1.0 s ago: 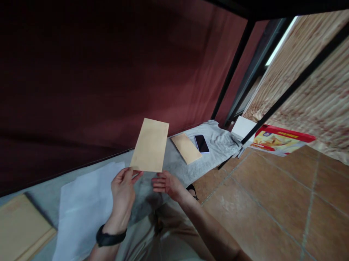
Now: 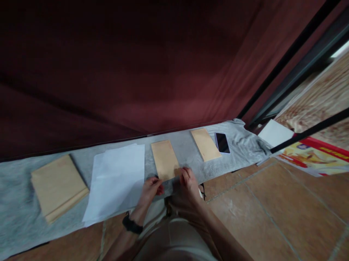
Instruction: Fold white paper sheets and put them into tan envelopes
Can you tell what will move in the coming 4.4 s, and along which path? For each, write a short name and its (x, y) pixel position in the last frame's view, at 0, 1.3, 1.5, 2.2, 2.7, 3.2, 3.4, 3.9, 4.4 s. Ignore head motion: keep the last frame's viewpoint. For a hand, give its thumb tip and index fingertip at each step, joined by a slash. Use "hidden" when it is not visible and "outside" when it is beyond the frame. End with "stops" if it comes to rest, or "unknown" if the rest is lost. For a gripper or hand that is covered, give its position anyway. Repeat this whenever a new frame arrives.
left hand: (166, 178)/(161, 183) (169, 148)/(170, 141) (171, 150)/(174, 143) (177, 170)/(180, 161) (181, 190)/(182, 177) (179, 196)/(177, 181) (174, 196)/(172, 181) stops
right hand: (182, 178)/(178, 170) (180, 184)/(174, 174) (181, 184)/(175, 176) (182, 183)/(178, 175) (183, 183)/(179, 173) (181, 187)/(177, 176) (181, 184)/(178, 175) (166, 163)/(166, 154) (163, 151)/(167, 142)

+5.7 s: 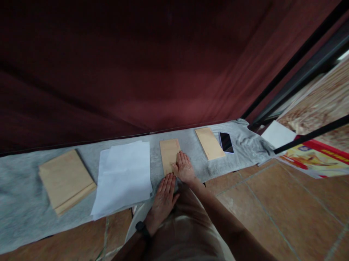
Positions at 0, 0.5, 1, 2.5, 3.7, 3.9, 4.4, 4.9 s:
left hand: (177, 193)/(176, 178) (172, 187)/(176, 178) (178, 154)/(179, 147) (169, 177)/(167, 171) (174, 176)/(172, 172) (171, 177)/(171, 171) (171, 177)/(167, 167) (183, 170)/(182, 160)
right hand: (173, 165)/(178, 154) (181, 185)/(176, 174) (182, 184)/(177, 175) (184, 185)/(178, 175) (185, 181)/(179, 180) (182, 184)/(178, 173) stops

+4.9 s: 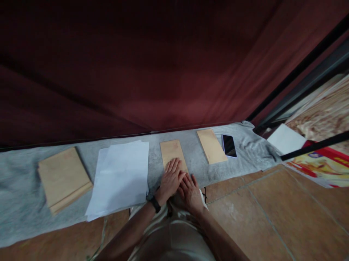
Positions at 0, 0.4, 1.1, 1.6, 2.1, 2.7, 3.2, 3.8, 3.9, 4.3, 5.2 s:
left hand: (182, 173)/(182, 162) (181, 160)/(182, 151) (181, 157)/(182, 149) (180, 173)/(184, 164) (180, 194)/(180, 178) (178, 198)/(178, 180) (173, 201)/(170, 182) (177, 202)/(174, 182) (177, 202)/(175, 182) (175, 202)/(175, 181) (176, 193)/(174, 179)
right hand: (179, 188)/(176, 179) (180, 187)/(178, 175) (181, 187)/(178, 175) (181, 188)/(179, 176) (185, 187)/(182, 176) (181, 191)/(177, 179) (185, 189)/(182, 178) (184, 190)/(180, 179) (185, 189)/(182, 178) (188, 185)/(186, 175) (185, 174)/(184, 180)

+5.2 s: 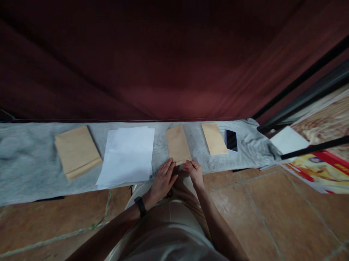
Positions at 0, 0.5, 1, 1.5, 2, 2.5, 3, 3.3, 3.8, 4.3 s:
tan envelope: (178, 144) (170, 148) (175, 150) (177, 149) stops
left hand: (176, 176)/(176, 163) (179, 162)/(180, 163) (177, 168)/(177, 166) (178, 169)/(175, 164) (177, 168)/(172, 164) (177, 167)/(171, 164) (172, 166)/(170, 164) (181, 152)/(182, 145) (184, 147)/(185, 139) (183, 159)/(187, 151)
right hand: (187, 160)/(184, 165) (176, 172)/(171, 164) unknown

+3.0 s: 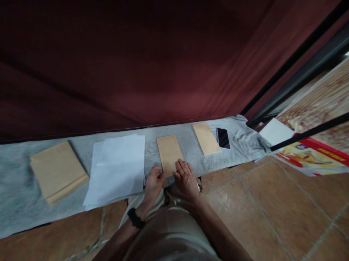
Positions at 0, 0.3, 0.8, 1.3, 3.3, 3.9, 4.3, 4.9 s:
tan envelope: (171, 155) (170, 154) (170, 155) (171, 153) (173, 151) (180, 149) (182, 149) (185, 150)
left hand: (166, 173)/(164, 171) (174, 157)/(175, 149) (177, 151)/(178, 143) (177, 164)/(180, 155) (168, 169)/(167, 164) (173, 173)/(173, 160) (173, 177)/(180, 167) (175, 173)/(178, 163)
right hand: (177, 174)/(176, 163) (176, 174)/(176, 163) (176, 174)/(176, 163) (182, 177)/(177, 169) (184, 166)/(184, 168) (185, 167)/(185, 166) (188, 165)/(187, 166) (192, 164)/(194, 168)

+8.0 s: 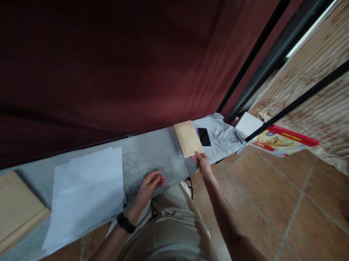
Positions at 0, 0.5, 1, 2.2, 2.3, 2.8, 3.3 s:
white paper sheet: (87, 196) (87, 196) (87, 196) (87, 196) (87, 196) (86, 194) (152, 168)
left hand: (161, 176)/(160, 174) (161, 177)/(161, 175) (161, 177)/(161, 175) (124, 213)/(107, 200) (122, 211)/(108, 199) (112, 211)/(115, 192) (146, 199)/(145, 186)

